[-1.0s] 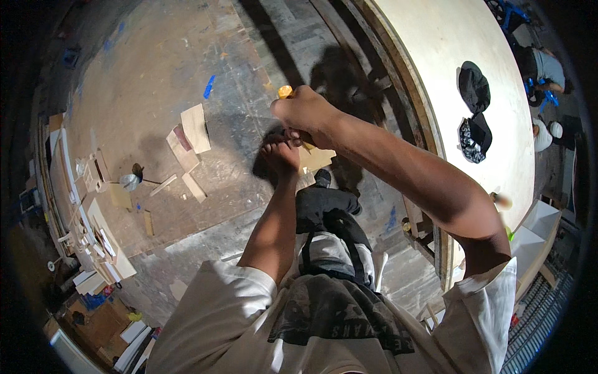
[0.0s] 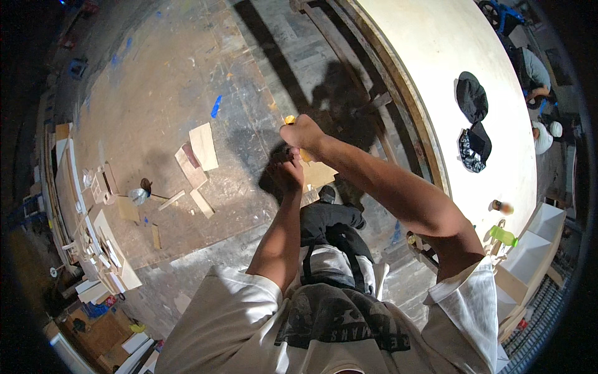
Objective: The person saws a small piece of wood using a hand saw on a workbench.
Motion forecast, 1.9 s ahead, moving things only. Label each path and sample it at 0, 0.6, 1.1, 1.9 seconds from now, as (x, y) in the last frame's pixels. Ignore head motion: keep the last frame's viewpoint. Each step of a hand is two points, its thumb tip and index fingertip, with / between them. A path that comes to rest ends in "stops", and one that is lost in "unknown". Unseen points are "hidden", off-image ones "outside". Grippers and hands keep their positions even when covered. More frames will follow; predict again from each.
yellow-handled hand saw: (293, 134) (295, 129) (293, 126) (341, 159)
right hand: (282, 133)/(288, 141) (282, 132)/(291, 142) (274, 116)/(279, 120) (330, 162)/(340, 165)

